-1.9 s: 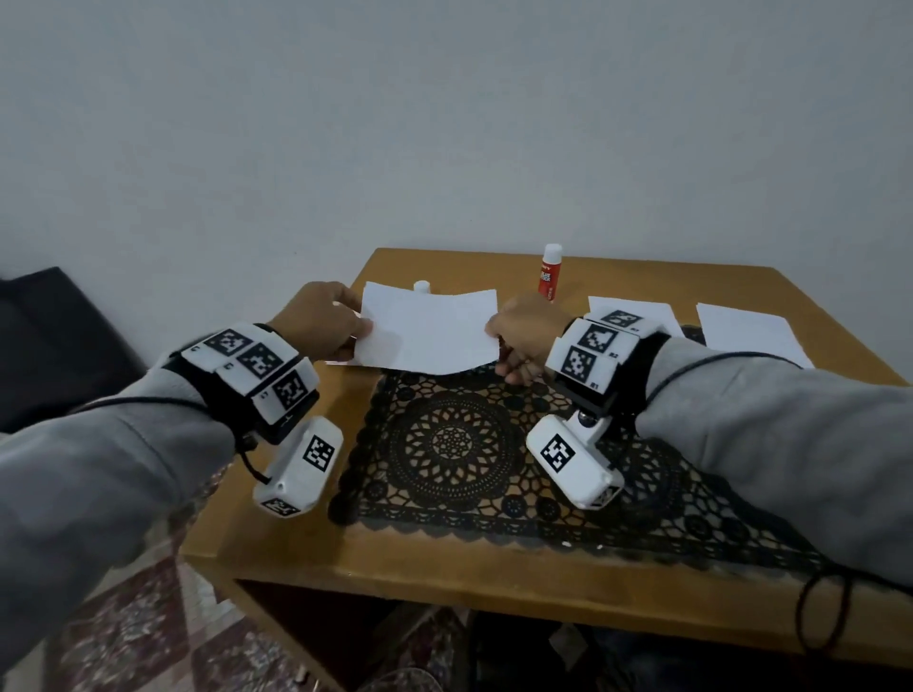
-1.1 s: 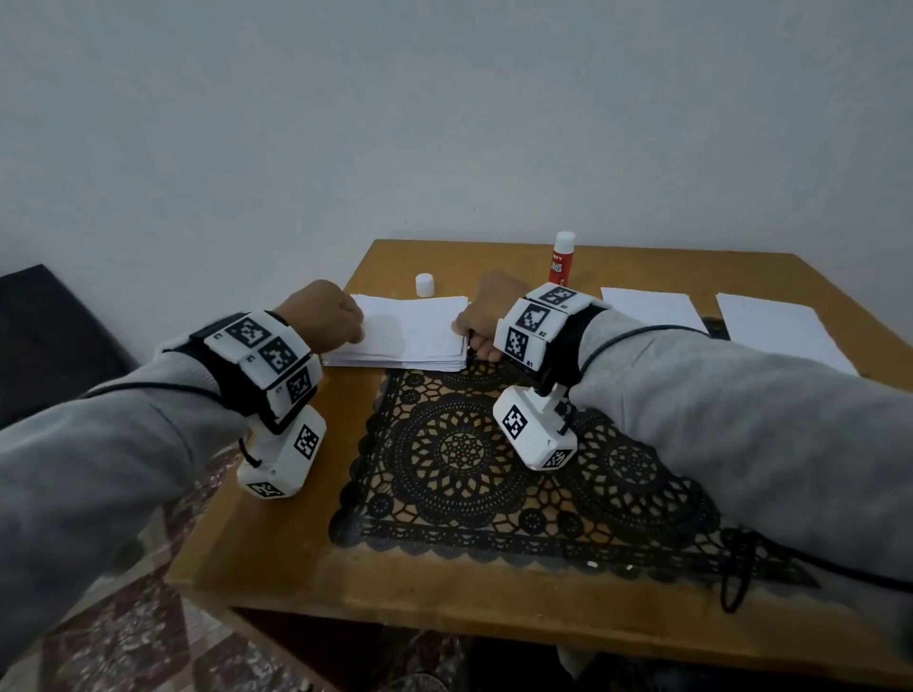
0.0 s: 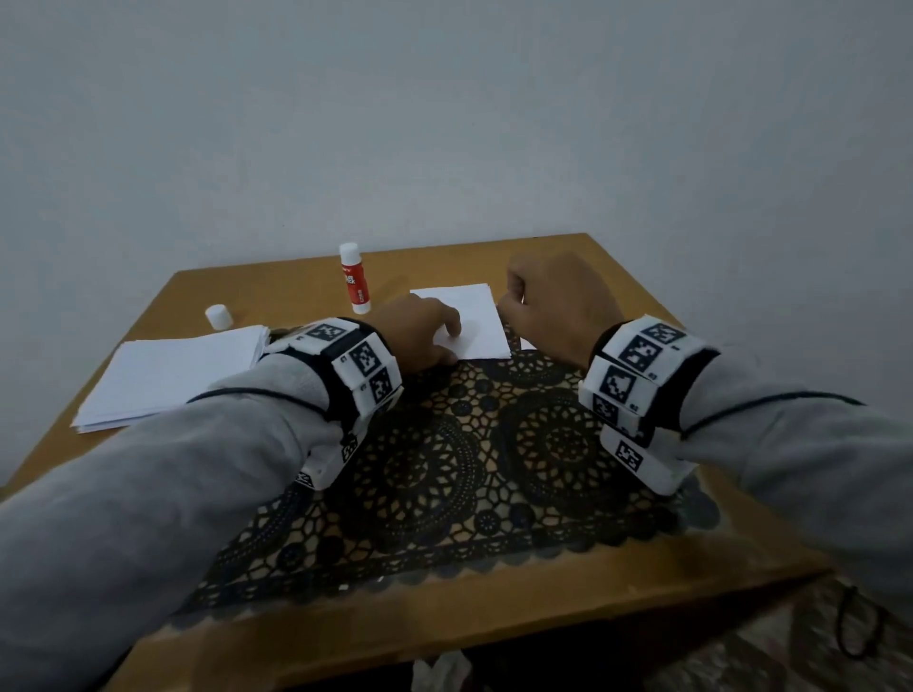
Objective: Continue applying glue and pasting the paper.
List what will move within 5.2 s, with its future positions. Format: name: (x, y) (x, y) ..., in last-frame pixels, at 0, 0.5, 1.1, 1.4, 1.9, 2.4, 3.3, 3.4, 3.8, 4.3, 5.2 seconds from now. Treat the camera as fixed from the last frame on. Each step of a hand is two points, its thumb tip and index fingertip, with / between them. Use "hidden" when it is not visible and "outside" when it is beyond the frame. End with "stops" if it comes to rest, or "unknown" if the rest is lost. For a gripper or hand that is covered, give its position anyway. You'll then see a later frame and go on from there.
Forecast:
white paper sheet: (468, 320) (468, 320) (466, 319) (466, 315) (454, 317) (400, 429) (392, 435) stops
red and white glue stick: (355, 278) (355, 278) (355, 278) (355, 278) (355, 278) (355, 278) (358, 276) (357, 276) (364, 312) (324, 365) (444, 347)
left hand: (457, 355)/(456, 333) (460, 348)/(459, 340) (461, 347)/(458, 336) (471, 343)/(458, 337) (412, 319)/(425, 319) (304, 429)/(331, 445) (347, 452)/(357, 435) (345, 449)/(360, 431) (358, 511)/(387, 436) (381, 553)/(388, 441) (384, 490)/(405, 428)
right hand: (509, 293)/(520, 303) (525, 331)/(518, 348) (515, 333)/(498, 339) (511, 351)/(468, 332) (504, 356)/(468, 343) (514, 342)/(479, 343) (336, 299)/(359, 292) (337, 295)/(356, 290) (364, 311)/(387, 324) (297, 375)/(317, 356) (428, 361)/(439, 350)

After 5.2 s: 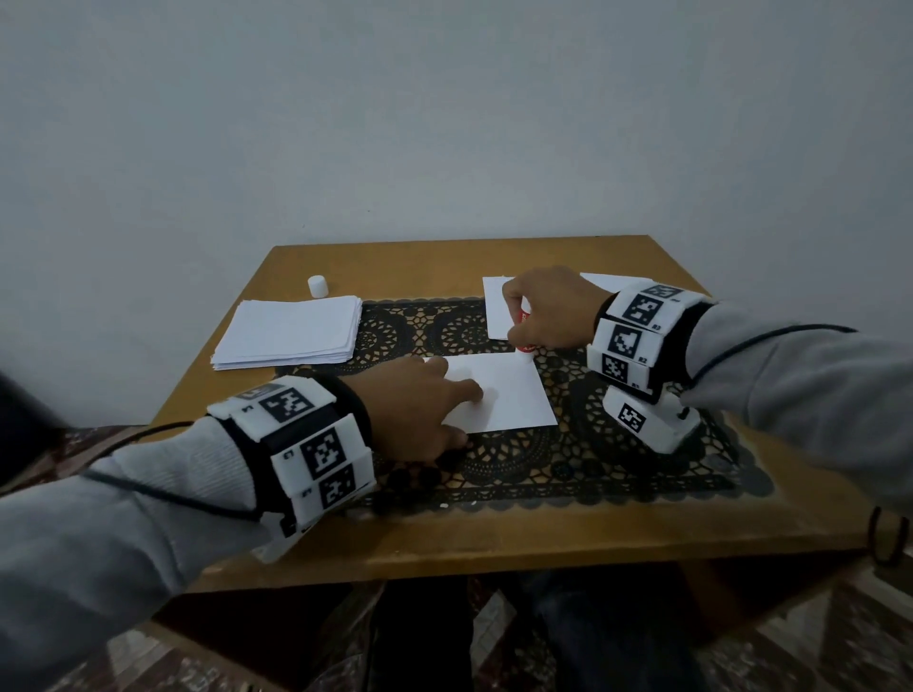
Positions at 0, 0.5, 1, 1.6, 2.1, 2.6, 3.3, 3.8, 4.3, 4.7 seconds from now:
white paper sheet: (488, 391) (488, 391) (488, 391) (488, 391) (475, 394) (475, 393) (474, 394) (479, 410) (450, 404) (445, 412)
red and white glue stick: (524, 322) (529, 328) (528, 345) (558, 360) (573, 333) (579, 335) (573, 330) (575, 322) (550, 313) (492, 320)
left hand: (474, 435)/(488, 389) (458, 430)/(506, 363) (454, 432)/(502, 364) (447, 433)/(488, 352) (460, 415)/(456, 353) (459, 415)/(442, 354) (458, 412)/(434, 354) (452, 384)/(486, 354) (430, 398)/(441, 372) (443, 430)/(441, 380)
right hand: (509, 334)/(520, 325) (516, 341)/(521, 326) (505, 344)/(524, 339) (528, 368)/(547, 358) (556, 322)/(568, 303) (560, 324)/(573, 304) (559, 315)/(574, 291) (562, 306)/(573, 296) (529, 294)/(553, 289) (481, 300)/(490, 301)

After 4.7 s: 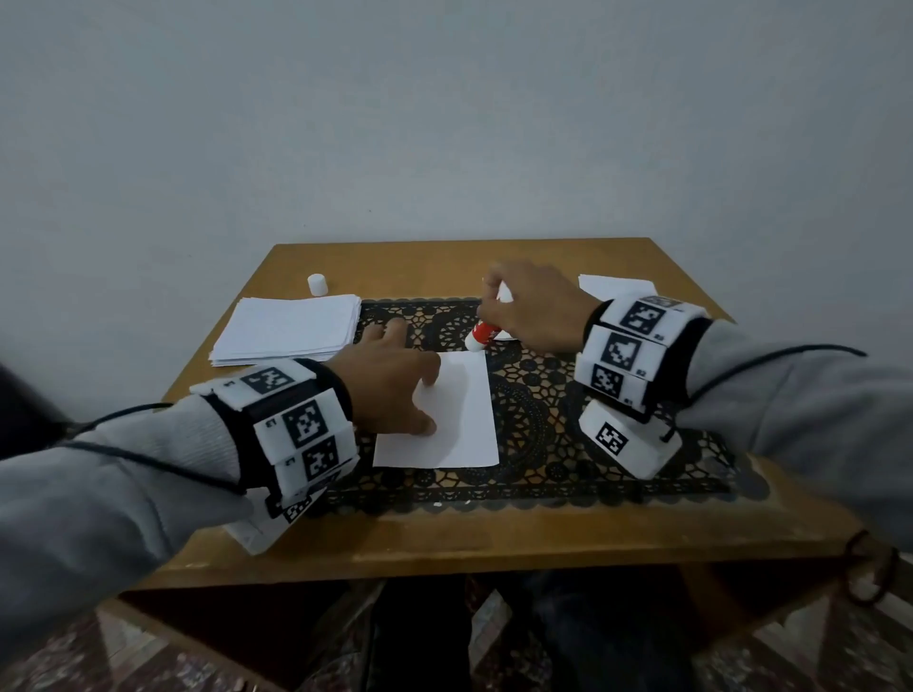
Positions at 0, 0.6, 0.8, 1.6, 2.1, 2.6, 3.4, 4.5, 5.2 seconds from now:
white paper sheet: (441, 411) (441, 411) (441, 411) (441, 411) (435, 410) (435, 410) (434, 403) (459, 401) (459, 401)
red and white glue stick: (489, 321) (477, 346) (480, 375) (492, 417) (541, 383) (551, 387) (551, 384) (500, 338) (501, 381)
left hand: (439, 430)/(437, 380) (438, 428)/(458, 366) (435, 429)/(456, 369) (447, 428)/(473, 364) (433, 437)/(445, 347) (434, 435)/(426, 352) (417, 368)/(439, 331) (423, 409)/(479, 367) (424, 408)/(479, 368)
right hand: (478, 301)/(487, 302) (463, 340)/(477, 350) (461, 371)/(479, 381) (468, 414)/(483, 427) (530, 355)/(532, 379) (541, 360)/(542, 382) (538, 356)/(539, 372) (482, 329)/(493, 343) (479, 377)/(502, 387)

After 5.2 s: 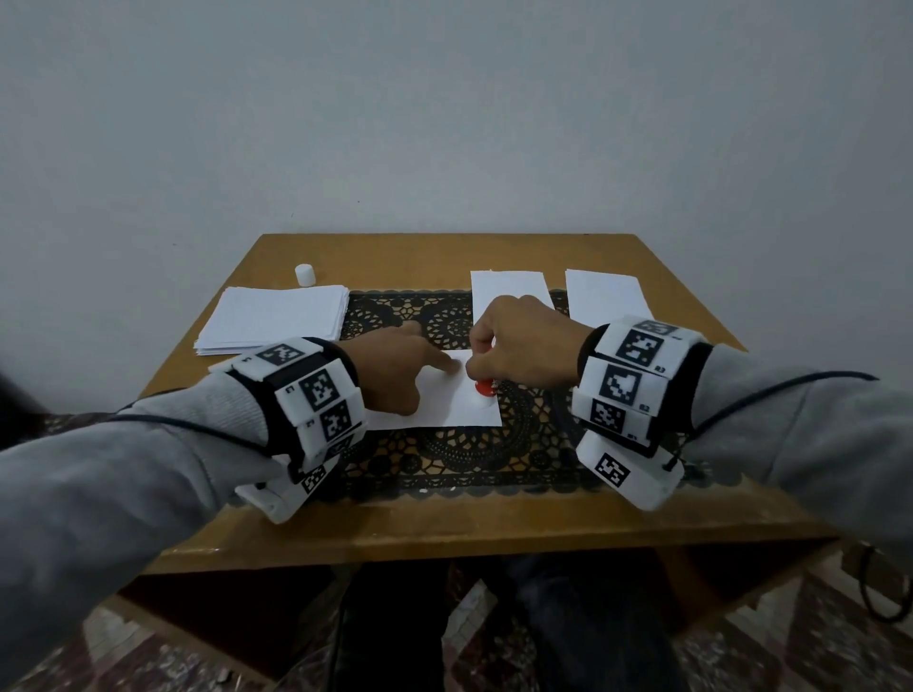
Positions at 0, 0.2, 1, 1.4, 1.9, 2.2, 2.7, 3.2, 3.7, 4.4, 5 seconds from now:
red and white glue stick: (486, 371) (493, 388) (428, 242) (418, 248) stops
left hand: (411, 397)/(466, 359) (410, 397)/(466, 359) (418, 384)/(459, 376) (425, 386)/(443, 380) (420, 395)/(449, 382) (420, 397)/(449, 386) (426, 393)/(453, 386) (428, 396)/(456, 385) (432, 397)/(455, 383) stops
right hand: (466, 367)/(488, 377) (472, 383)/(493, 392) (414, 252)/(430, 235) (412, 263)/(424, 246) (439, 257)/(455, 236) (564, 297)/(569, 277) (575, 326)/(582, 305) (575, 321)/(583, 307) (618, 307)/(661, 301) (611, 326)/(646, 309) (607, 325)/(644, 305)

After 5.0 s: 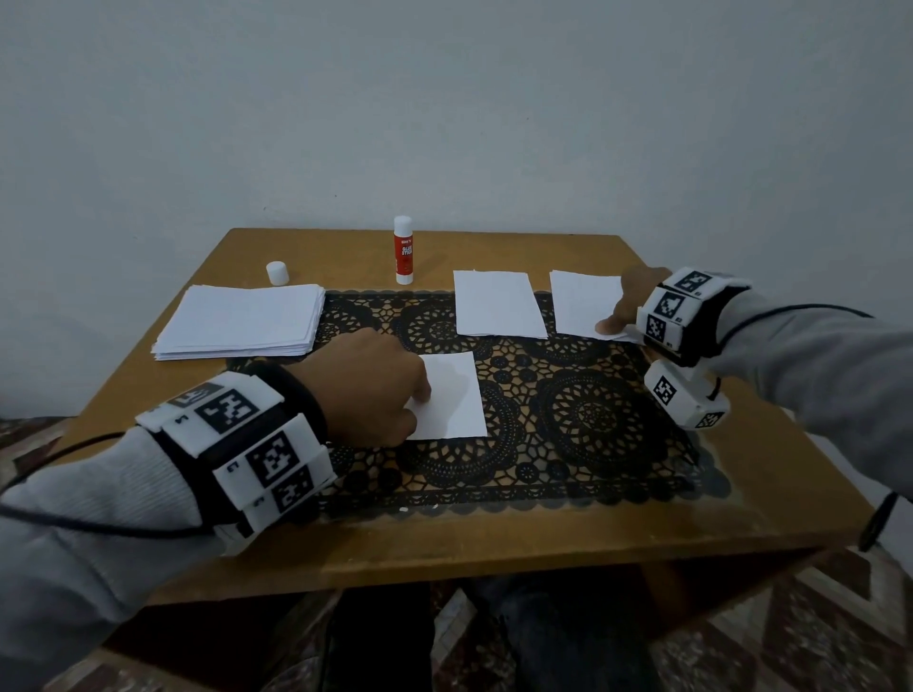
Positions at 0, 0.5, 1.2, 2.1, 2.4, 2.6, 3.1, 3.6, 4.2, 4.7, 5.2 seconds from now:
white paper sheet: (589, 304) (579, 282) (536, 244) (419, 359) (396, 372) (400, 388) (405, 399) (404, 402) (404, 408) (395, 407) (395, 407)
left hand: (417, 409)/(438, 388) (417, 412)/(440, 388) (450, 358)/(441, 303) (355, 332)/(347, 331) (337, 347)/(318, 346) (344, 366)/(316, 382) (352, 375)/(317, 383) (349, 377)/(314, 390) (348, 379)/(310, 388) (396, 408)/(401, 342) (369, 425)/(368, 365)
right hand: (593, 328)/(631, 309) (604, 276)/(598, 280) (523, 183)/(540, 207) (477, 345)/(495, 343) (468, 366)/(469, 371) (472, 375)/(483, 384) (472, 385)/(488, 388) (471, 386)/(489, 390) (471, 390)/(492, 393) (446, 411)/(446, 372) (411, 439)/(432, 365)

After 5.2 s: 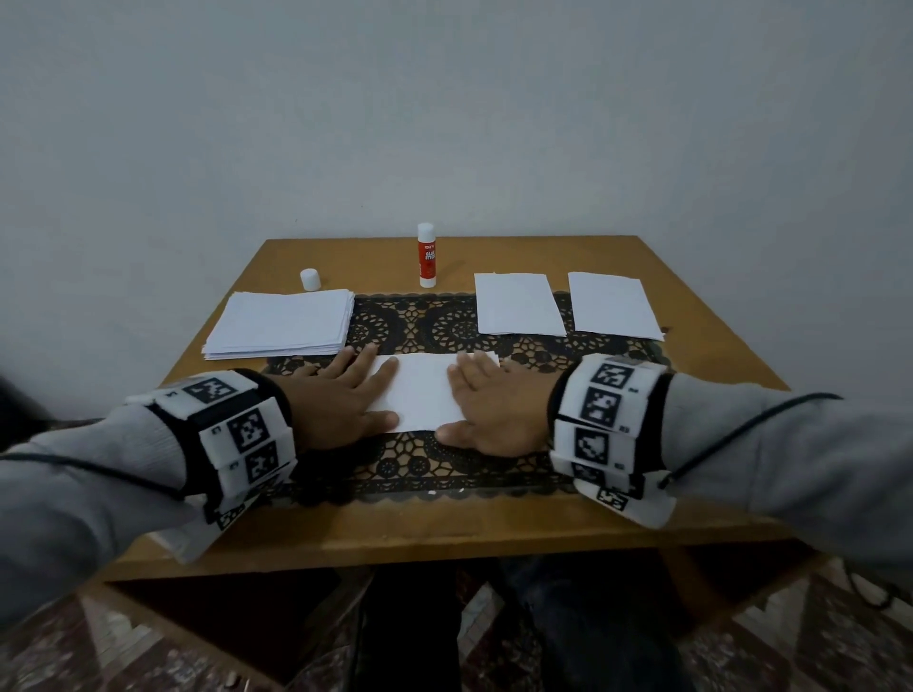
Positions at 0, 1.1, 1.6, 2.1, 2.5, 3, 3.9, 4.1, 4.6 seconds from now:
left hand: (398, 418)/(395, 363) (462, 425)/(459, 365) (400, 419)/(393, 360) (398, 416)/(393, 360) (397, 417)/(392, 360) (398, 418)/(392, 360) (399, 417)/(394, 361) (398, 417)/(394, 360) (462, 449)/(458, 385)
right hand: (437, 430)/(455, 362) (471, 421)/(471, 360) (414, 418)/(424, 355) (493, 417)/(494, 357) (405, 438)/(409, 372) (452, 510)/(449, 417) (441, 468)/(450, 389) (442, 434)/(462, 362) (472, 404)/(475, 354)

